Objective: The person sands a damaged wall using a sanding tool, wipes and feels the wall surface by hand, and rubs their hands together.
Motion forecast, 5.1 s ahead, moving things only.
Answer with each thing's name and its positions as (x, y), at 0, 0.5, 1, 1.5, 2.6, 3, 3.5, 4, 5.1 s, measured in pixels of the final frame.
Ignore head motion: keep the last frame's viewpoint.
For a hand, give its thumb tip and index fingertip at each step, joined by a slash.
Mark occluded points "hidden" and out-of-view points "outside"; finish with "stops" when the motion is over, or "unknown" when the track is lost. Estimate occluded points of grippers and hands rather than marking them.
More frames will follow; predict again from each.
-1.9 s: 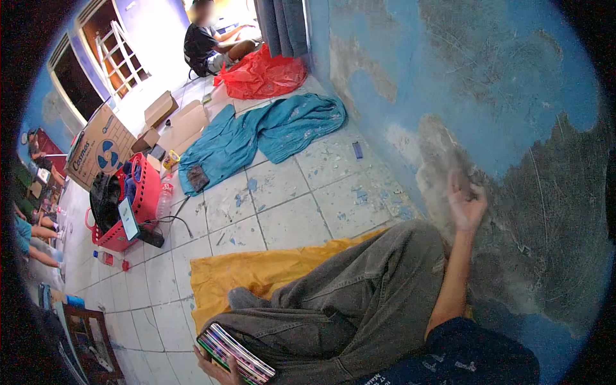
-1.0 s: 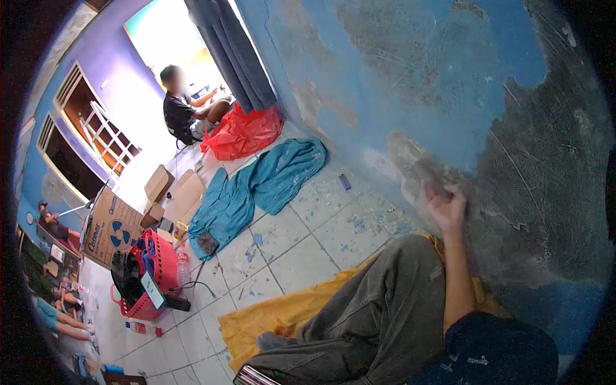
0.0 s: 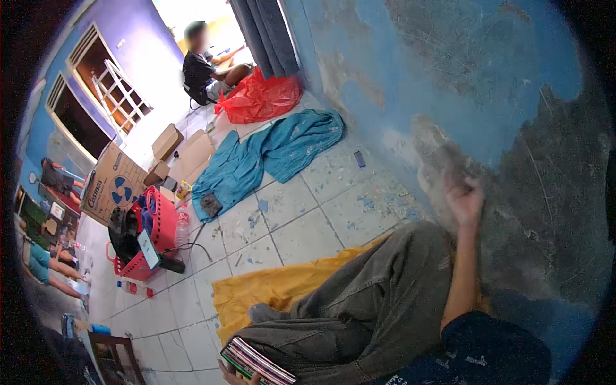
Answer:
small gray sanding pad: (454, 167) (462, 159) (444, 162) (451, 163) (441, 164) (460, 162) (447, 165) (440, 166) (440, 164)
left hand: (259, 370)/(220, 361) (255, 363)/(219, 356) (396, 326)/(402, 306) (365, 288)/(362, 276) stops
right hand: (468, 179)/(457, 162) (471, 173)/(458, 160) (464, 173)/(449, 165) (471, 175)/(456, 162) (456, 173)/(451, 165) (463, 173)/(460, 162) (456, 175)/(453, 167) stops

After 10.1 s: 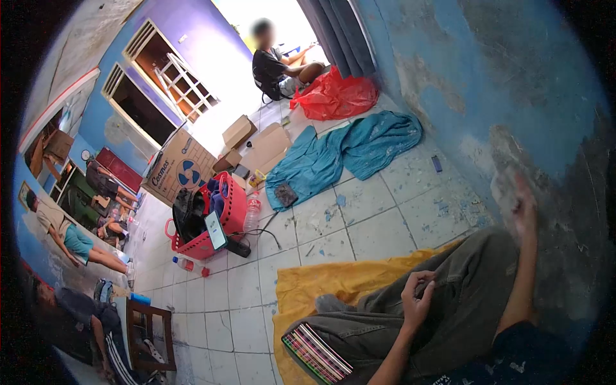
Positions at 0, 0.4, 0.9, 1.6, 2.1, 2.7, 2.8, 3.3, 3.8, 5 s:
small gray sanding pad: (517, 175) (512, 177) (522, 164) (516, 175) (525, 171) (526, 171) (520, 172) (520, 185) (508, 181) (527, 167)
right hand: (520, 187)/(515, 179) (521, 188)/(516, 177) (526, 187)/(524, 175) (523, 188)/(517, 179) (529, 187)/(521, 179) (533, 189)/(526, 181) (530, 190)/(524, 180) (525, 195)/(517, 191) (521, 195)/(514, 188) (531, 188)/(527, 182)

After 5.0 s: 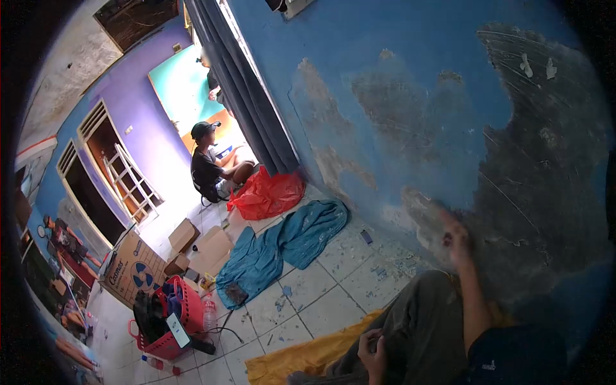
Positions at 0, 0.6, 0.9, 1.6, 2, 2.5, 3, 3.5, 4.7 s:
small gray sanding pad: (439, 211) (441, 215) (434, 233) (432, 229) (445, 215) (434, 227) (430, 234) (442, 205) (432, 233)
left hand: (381, 337)/(378, 332) (381, 337)/(376, 330) (383, 337)/(379, 331) (384, 336)/(381, 331) (383, 336)/(381, 331) (385, 335)/(382, 331) outside outside outside
right hand: (448, 226)/(443, 223) (447, 231)/(444, 232) (438, 239)/(435, 232) (444, 235)/(440, 228) (458, 227)/(447, 219) (453, 232)/(443, 225) (446, 235)/(437, 229) (456, 225)/(446, 215) (445, 234)/(438, 225)

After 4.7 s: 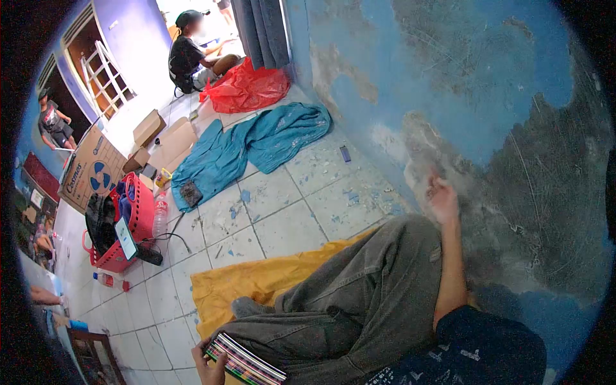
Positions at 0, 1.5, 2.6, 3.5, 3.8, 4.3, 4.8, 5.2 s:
small gray sanding pad: (431, 174) (424, 172) (436, 163) (430, 171) (425, 166) (434, 162) (424, 166) (428, 165)
left hand: (227, 355)/(211, 341) (208, 344)/(191, 332) (218, 347)/(198, 334) (223, 355)/(198, 336) (219, 355)/(195, 334) (223, 354)/(194, 335) (212, 344)/(192, 332) (220, 351)/(194, 334)

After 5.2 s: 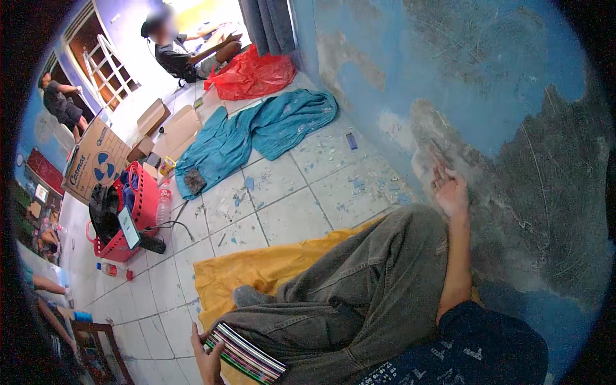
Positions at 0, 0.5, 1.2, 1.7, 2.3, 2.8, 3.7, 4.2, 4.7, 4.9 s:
small gray sanding pad: (436, 154) (436, 157) (436, 156) (435, 157) (434, 157) (436, 158) (440, 162) (451, 164) (453, 161) (449, 157)
left hand: (220, 341)/(194, 324) (220, 340)/(193, 323) (253, 359)/(192, 331) (250, 362)/(191, 332) (229, 347)/(188, 332) (217, 345)/(190, 334) (227, 349)/(193, 333) (236, 358)/(194, 334) stops
right hand: (449, 172)/(443, 166) (448, 172)/(443, 166) (447, 173)/(442, 167) (447, 172)/(442, 169) (447, 172)/(442, 168) (447, 172)/(441, 169) (456, 171)/(448, 162) (461, 170)/(451, 158) stops

